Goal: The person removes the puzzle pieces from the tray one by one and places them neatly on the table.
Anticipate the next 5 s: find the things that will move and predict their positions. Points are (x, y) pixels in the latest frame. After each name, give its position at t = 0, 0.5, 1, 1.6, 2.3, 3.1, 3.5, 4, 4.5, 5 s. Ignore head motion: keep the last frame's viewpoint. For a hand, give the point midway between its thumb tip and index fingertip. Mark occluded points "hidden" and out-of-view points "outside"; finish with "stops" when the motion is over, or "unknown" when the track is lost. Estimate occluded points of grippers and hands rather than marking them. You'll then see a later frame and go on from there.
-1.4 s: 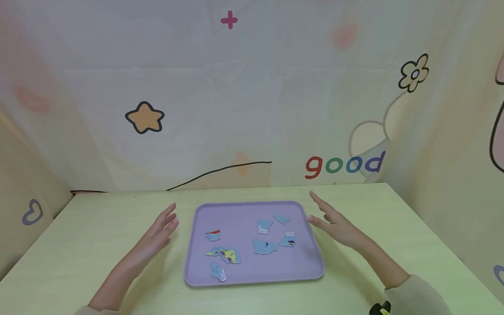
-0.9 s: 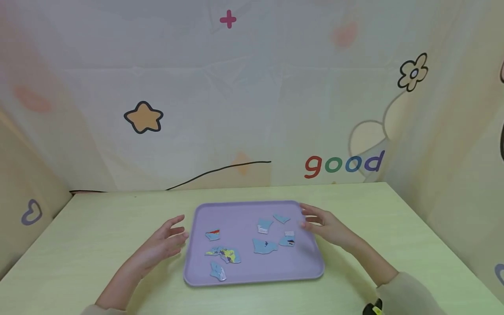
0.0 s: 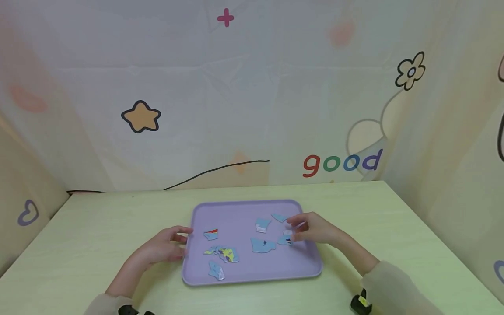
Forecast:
blue puzzle piece with white tab and dark mark: (286, 238) (285, 238) (284, 237) (283, 239) (303, 225) (320, 213) stops
right hand: (289, 225) (288, 231) (287, 231) (286, 229) (305, 214) (322, 203) (325, 203) (319, 202) (301, 206) (284, 208)

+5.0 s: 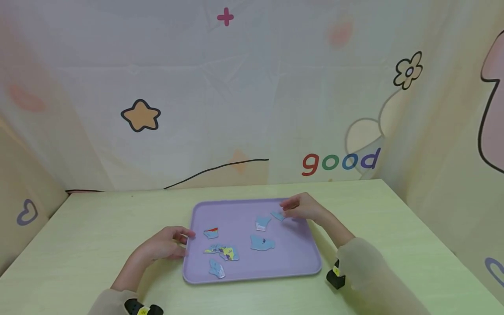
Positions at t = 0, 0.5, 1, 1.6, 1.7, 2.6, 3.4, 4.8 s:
small triangular blue puzzle piece: (279, 215) (279, 215) (277, 216) (275, 218) (275, 218) (282, 215) (312, 213) (323, 227)
right hand: (283, 206) (280, 210) (281, 214) (278, 214) (278, 214) (287, 211) (314, 210) (324, 221)

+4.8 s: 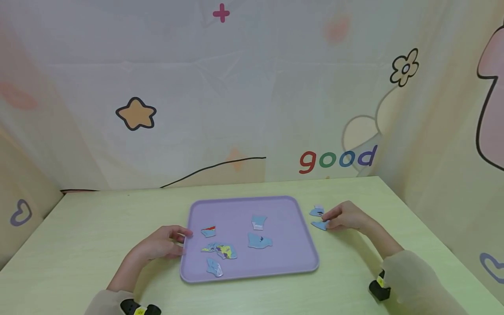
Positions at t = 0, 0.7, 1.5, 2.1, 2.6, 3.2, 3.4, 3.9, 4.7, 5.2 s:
large blue puzzle piece with small dark spot: (260, 242) (260, 242) (260, 242) (260, 242) (258, 241) (258, 241) (257, 241) (258, 239) (277, 230) (298, 225)
right hand: (321, 219) (315, 216) (278, 220) (265, 232) (266, 237) (265, 237) (265, 236) (263, 234) (284, 225) (302, 222)

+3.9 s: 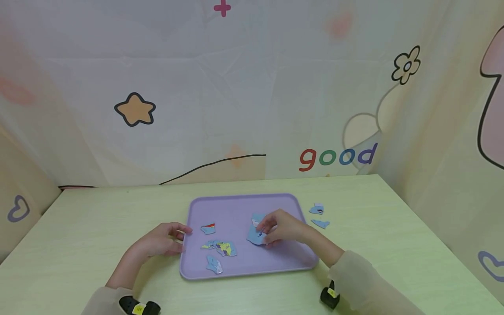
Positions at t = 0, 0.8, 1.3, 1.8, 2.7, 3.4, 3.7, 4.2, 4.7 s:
large blue puzzle piece with small dark spot: (257, 236) (277, 227) (298, 223) (318, 227) (327, 238) stops
right hand: (263, 232) (284, 223) (302, 220) (321, 223) (330, 232) (331, 233) (330, 230) (311, 221) (286, 212)

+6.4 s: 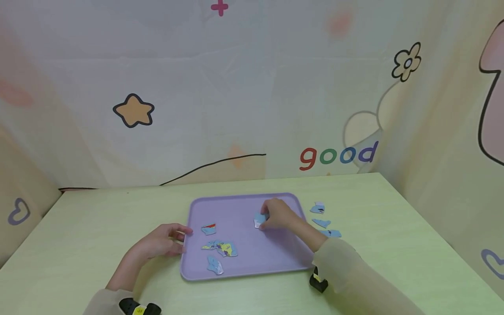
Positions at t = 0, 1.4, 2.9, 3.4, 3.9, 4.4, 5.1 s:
blue puzzle piece with white edge band: (260, 221) (272, 226) (331, 208) (341, 210) stops
right hand: (263, 217) (276, 217) (331, 203) (340, 204) (343, 206) (342, 202) (307, 210)

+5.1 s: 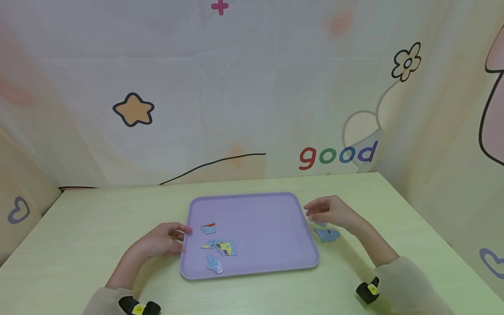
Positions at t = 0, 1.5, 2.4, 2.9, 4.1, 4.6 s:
yellow and blue patterned puzzle piece: (221, 247) (221, 247) (220, 246) (222, 247) (250, 233) (272, 220)
right hand: (307, 210) (235, 234) (231, 241) (228, 239) (261, 231) (279, 217)

